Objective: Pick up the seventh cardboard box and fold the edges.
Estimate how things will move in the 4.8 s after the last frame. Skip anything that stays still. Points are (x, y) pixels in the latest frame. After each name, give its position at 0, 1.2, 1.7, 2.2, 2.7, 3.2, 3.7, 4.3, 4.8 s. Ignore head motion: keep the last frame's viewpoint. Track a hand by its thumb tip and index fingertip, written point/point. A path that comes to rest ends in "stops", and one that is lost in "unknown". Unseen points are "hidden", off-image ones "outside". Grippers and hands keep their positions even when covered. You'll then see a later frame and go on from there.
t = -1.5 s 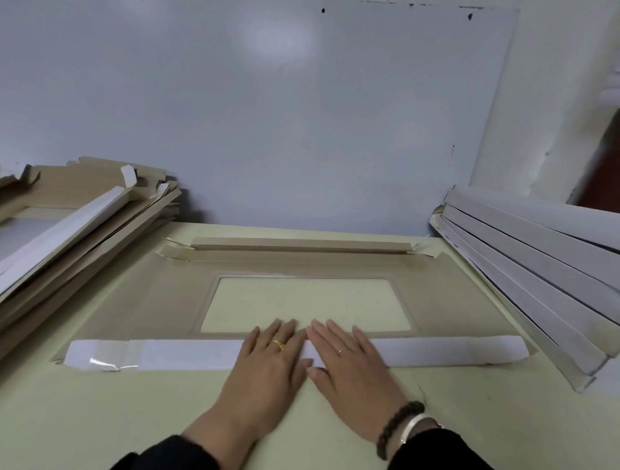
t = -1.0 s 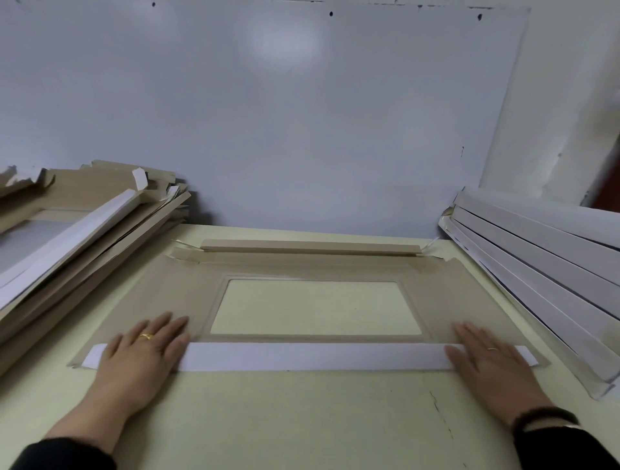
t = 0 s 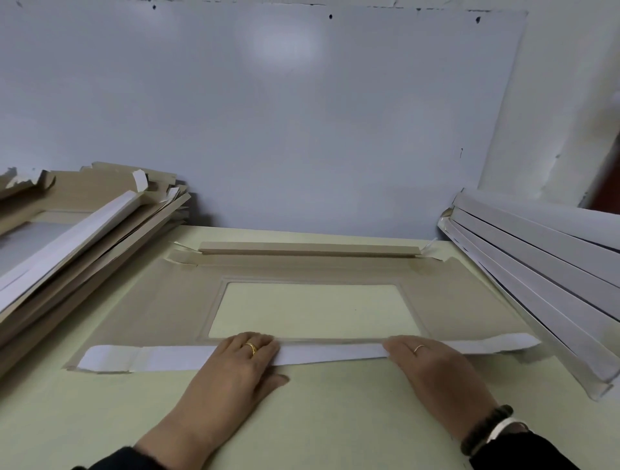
brown and white cardboard box with window: (312, 308) hidden (290, 350) (306, 301) (318, 298) stops

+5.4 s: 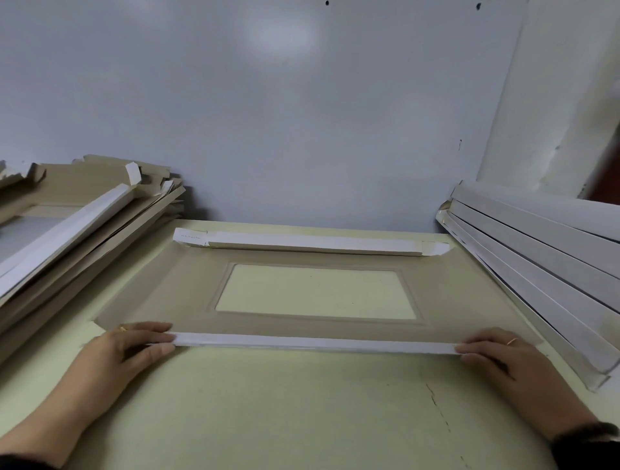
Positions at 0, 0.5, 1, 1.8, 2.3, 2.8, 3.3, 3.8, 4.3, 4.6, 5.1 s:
left hand: (168, 351)/(179, 349) (177, 326)/(157, 341) (313, 343)/(308, 306) (186, 324)/(179, 298) (292, 363)/(297, 322) (267, 375)/(291, 346) (253, 375)/(278, 333) (232, 316)/(261, 287) (288, 438)/(303, 360) (282, 434)/(289, 363) (251, 355)/(245, 378)
right hand: (467, 362)/(458, 361) (447, 341)/(466, 349) (323, 351)/(312, 316) (465, 357)/(465, 342) (402, 351)/(406, 359) (372, 463)/(336, 400) (401, 398)/(357, 368) (297, 463)/(294, 429) (345, 438)/(325, 364) (389, 426)/(376, 386) (383, 359)/(410, 377)

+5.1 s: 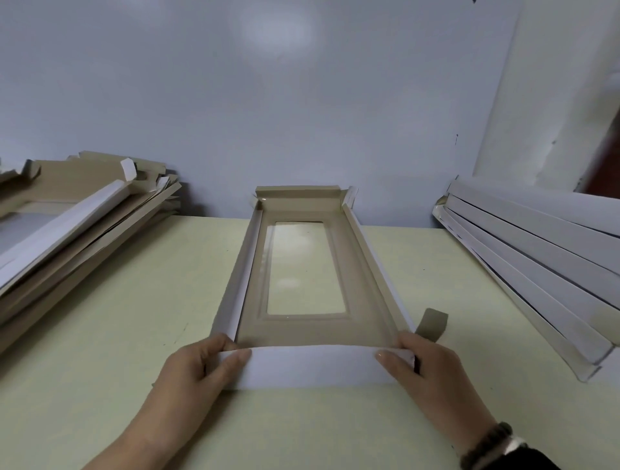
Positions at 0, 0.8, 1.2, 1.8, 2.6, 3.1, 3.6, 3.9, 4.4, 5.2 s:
brown and white cardboard box with window: (306, 279) (305, 277) (302, 274) (301, 274) (299, 276) (297, 278) (294, 282) (297, 284) stops
left hand: (245, 348)/(238, 370) (295, 373)/(304, 336) (277, 350)/(270, 366) (298, 342)/(290, 302) (280, 351)/(268, 359) (271, 339)/(274, 328) (186, 377)/(207, 374) (211, 390)/(209, 377) (228, 338)/(221, 356) (205, 352)/(246, 336)
right hand: (376, 351)/(402, 369) (329, 377)/(318, 335) (350, 352)/(348, 355) (310, 353)/(305, 321) (337, 386)/(350, 366) (308, 369)/(317, 355) (337, 367)/(349, 385) (355, 423)/(364, 425) (427, 313)/(415, 320) (420, 345)/(420, 365)

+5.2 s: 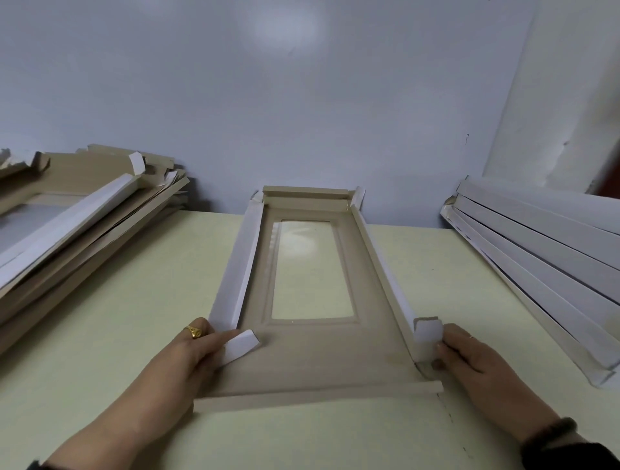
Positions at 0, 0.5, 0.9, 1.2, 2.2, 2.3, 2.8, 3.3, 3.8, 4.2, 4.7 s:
brown and white cardboard box with window: (312, 279) (310, 279) (310, 277) (310, 275) (310, 273) (310, 275) (299, 278) (300, 278) (313, 275) stops
left hand: (215, 347)/(256, 332) (218, 351)/(238, 353) (204, 398)/(236, 345) (228, 354)/(228, 367) (233, 343)/(255, 330) (248, 341)/(258, 337) (317, 402)/(308, 396) (318, 396)/(303, 397) (284, 368)/(258, 359) (270, 350)/(240, 369) (265, 359)/(223, 371)
right hand: (431, 345)/(431, 365) (435, 373)/(405, 359) (412, 387)/(400, 363) (400, 357)/(406, 362) (386, 366)/(402, 367) (379, 359)/(400, 371) (352, 381)/(355, 360) (353, 377)/(388, 381) (390, 363)/(400, 366) (390, 364)/(401, 367) (385, 358)/(395, 366)

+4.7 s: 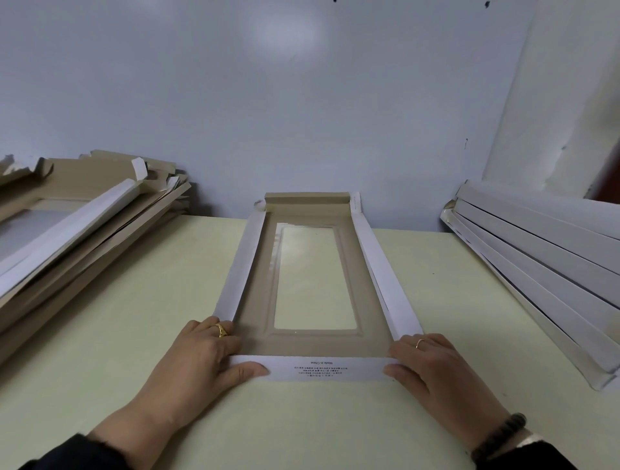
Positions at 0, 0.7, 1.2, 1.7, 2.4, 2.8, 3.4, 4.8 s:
brown and white cardboard box with window: (314, 278) (315, 278) (321, 283) (307, 285) (314, 285) (304, 284) (328, 280) (318, 276)
left hand: (268, 364)/(226, 375) (262, 368)/(233, 371) (205, 342)/(218, 346) (280, 461)/(274, 438) (163, 365)/(192, 319) (301, 388)/(312, 384) (270, 367)/(273, 349) (255, 357)/(264, 369)
right hand: (388, 362)/(397, 370) (387, 362)/(398, 373) (411, 383)/(373, 363) (331, 358)/(331, 370) (436, 362)/(449, 360) (294, 406)/(291, 358) (416, 384)/(385, 390) (380, 360)/(387, 381)

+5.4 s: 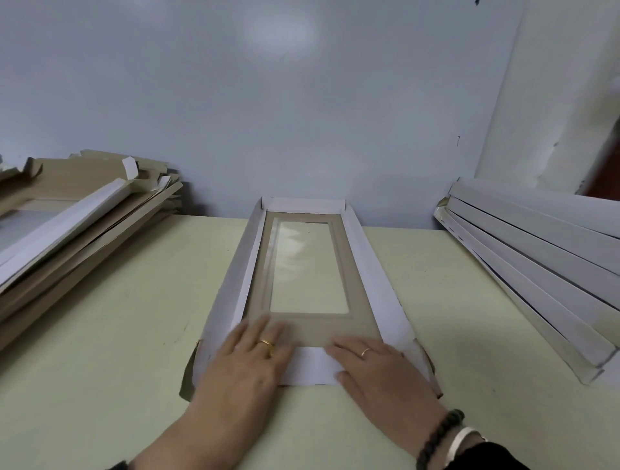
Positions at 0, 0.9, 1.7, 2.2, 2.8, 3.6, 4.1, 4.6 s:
left hand: (260, 370)/(283, 363) (289, 345)/(274, 367) (303, 338)/(300, 305) (310, 346)/(300, 340) (286, 329)/(281, 342) (211, 338)/(221, 339) (229, 332)/(251, 346) (222, 333)/(261, 330)
right hand: (335, 401)/(327, 372) (369, 364)/(363, 355) (344, 335)/(345, 306) (338, 365)/(373, 363) (351, 358)/(355, 356) (363, 418)/(365, 413) (371, 363)/(369, 369) (432, 361)/(408, 356)

